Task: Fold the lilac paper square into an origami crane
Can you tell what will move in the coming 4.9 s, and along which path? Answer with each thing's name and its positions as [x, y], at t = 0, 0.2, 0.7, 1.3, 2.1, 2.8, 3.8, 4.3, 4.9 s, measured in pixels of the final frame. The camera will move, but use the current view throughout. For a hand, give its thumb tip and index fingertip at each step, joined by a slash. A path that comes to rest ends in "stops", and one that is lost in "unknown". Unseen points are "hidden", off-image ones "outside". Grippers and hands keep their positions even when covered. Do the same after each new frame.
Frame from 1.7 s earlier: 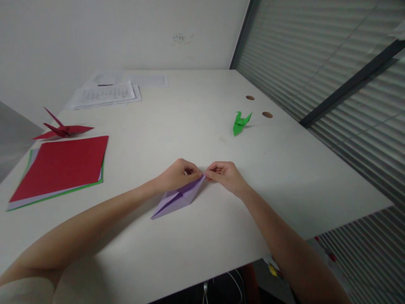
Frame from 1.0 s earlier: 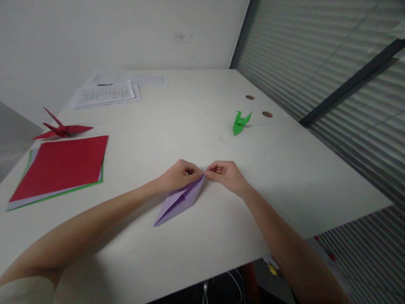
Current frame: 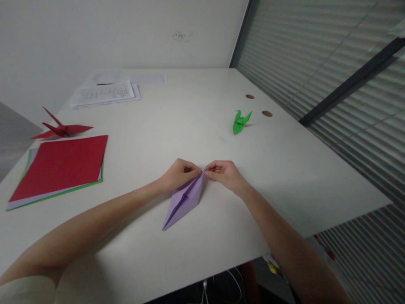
right hand: [202, 174]/[204, 172] [202, 174]/[205, 173] [204, 170]/[206, 172] [204, 171]/[206, 174] [203, 174]/[205, 171] [203, 174]/[206, 172] [203, 173]/[207, 173] [201, 172]/[204, 173] [203, 166]/[206, 168]

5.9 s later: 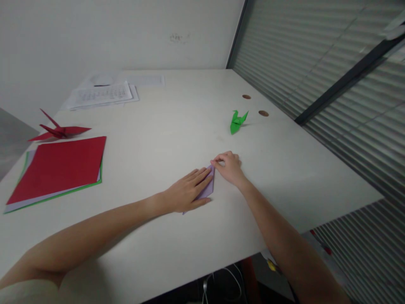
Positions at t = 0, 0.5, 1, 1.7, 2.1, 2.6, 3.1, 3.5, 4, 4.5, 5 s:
lilac origami paper: [205, 187] [205, 188] [205, 188] [205, 188] [206, 182] [204, 171] [198, 166] [198, 160] [200, 157] [200, 158] [197, 167]
left hand: [210, 201]/[215, 177] [209, 201]/[213, 178] [210, 204]/[213, 179] [210, 206]/[213, 179] [208, 198]/[211, 179] [201, 186]/[205, 179] [196, 176]/[196, 174] [193, 174]/[189, 164] [201, 182]/[194, 160] [200, 182]/[191, 160] [193, 169]/[197, 159]
right hand: [212, 161]/[213, 163] [214, 161]/[215, 163] [211, 162]/[215, 162] [211, 161]/[216, 158] [212, 159]/[216, 157] [212, 158]/[214, 158] [200, 176]/[196, 160] [203, 174]/[202, 156] [202, 176]/[203, 154] [208, 178]/[204, 163] [202, 175]/[195, 168]

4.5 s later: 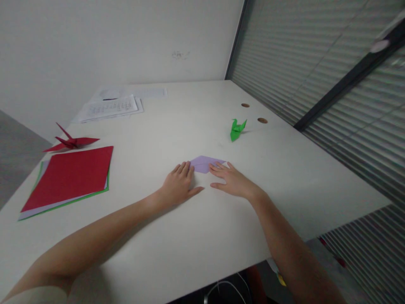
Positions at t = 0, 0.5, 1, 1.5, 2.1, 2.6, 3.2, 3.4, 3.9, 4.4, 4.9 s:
lilac origami paper: [202, 165] [199, 174] [201, 173] [200, 174] [202, 172] [203, 173] [203, 172] [203, 172] [205, 171] [212, 170] [211, 176]
left hand: [203, 188]/[194, 167] [196, 176]/[199, 166] [196, 176]/[199, 168] [196, 177]/[200, 168] [195, 176]/[199, 168] [197, 176]/[198, 170] [196, 181]/[200, 175] [192, 181]/[197, 178] [196, 179]/[200, 173] [198, 168]/[197, 163] [200, 178]/[199, 169]
right hand: [210, 184]/[206, 169] [204, 181]/[197, 174] [213, 171]/[212, 173] [202, 184]/[200, 168] [216, 184]/[212, 168] [209, 179]/[205, 171] [210, 184]/[205, 177] [211, 180]/[207, 178] [212, 174]/[208, 174] [222, 160]/[222, 156] [218, 168]/[216, 168]

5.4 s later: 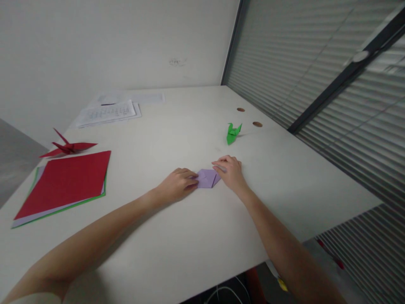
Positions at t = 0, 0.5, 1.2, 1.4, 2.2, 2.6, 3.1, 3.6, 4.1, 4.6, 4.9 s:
lilac origami paper: [208, 178] [200, 180] [201, 177] [200, 177] [200, 177] [201, 177] [201, 172] [200, 175] [201, 177] [206, 177] [205, 178]
left hand: [197, 186]/[200, 184] [197, 185]/[203, 179] [197, 191]/[202, 176] [197, 192]/[203, 174] [193, 184]/[195, 180] [193, 185]/[202, 186] [198, 192]/[202, 184] [198, 199]/[201, 184] [197, 188]/[202, 182] [196, 186]/[200, 176] [198, 188]/[199, 171]
right hand: [213, 167]/[211, 165] [202, 182]/[197, 177] [203, 179]/[200, 174] [202, 180]/[201, 174] [210, 182]/[208, 184] [205, 187]/[204, 184] [203, 186]/[202, 188] [203, 187]/[200, 191] [205, 183]/[202, 186] [220, 176]/[213, 173] [213, 173]/[211, 160]

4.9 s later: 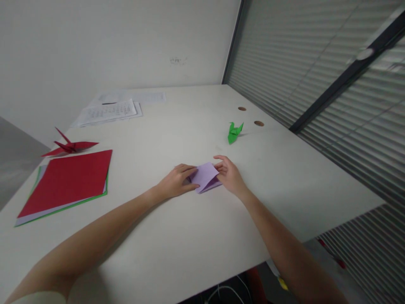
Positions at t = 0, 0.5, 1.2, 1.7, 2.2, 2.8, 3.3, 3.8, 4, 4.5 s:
left hand: [199, 187]/[200, 170] [200, 192]/[201, 173] [200, 191]/[202, 170] [199, 191]/[201, 167] [199, 186]/[198, 166] [199, 196]/[204, 168] [199, 198]/[204, 167] [203, 198]/[201, 161] stops
right hand: [214, 172]/[213, 159] [212, 174]/[212, 159] [213, 174]/[210, 159] [210, 171]/[214, 156] [217, 160]/[212, 160] [219, 159]/[204, 173] [217, 160]/[198, 176] [217, 159]/[196, 173] [216, 160]/[197, 178] [218, 160]/[195, 177]

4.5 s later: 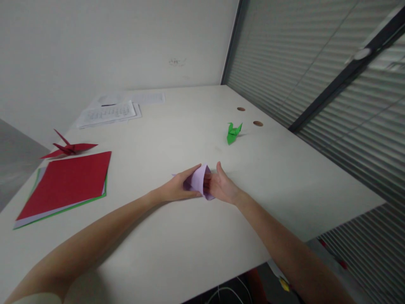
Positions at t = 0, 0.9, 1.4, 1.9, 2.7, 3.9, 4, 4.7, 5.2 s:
lilac origami paper: [200, 181] [199, 181] [200, 173] [201, 182] [191, 183] [194, 185] [197, 181] [202, 182] [200, 186]
left hand: [201, 196]/[201, 165] [201, 191]/[198, 160] [196, 179]/[193, 156] [194, 184]/[200, 163] [191, 173]/[194, 169] [189, 167]/[201, 168] [184, 163]/[198, 163] [197, 185]/[201, 167] [200, 186]/[199, 165]
right hand: [217, 160]/[194, 178] [209, 166]/[198, 176] [205, 183]/[205, 172] [208, 175]/[210, 174] [196, 183]/[197, 184] [199, 179]/[202, 175] [201, 176]/[205, 173] [203, 176]/[207, 173] [202, 183]/[203, 176]

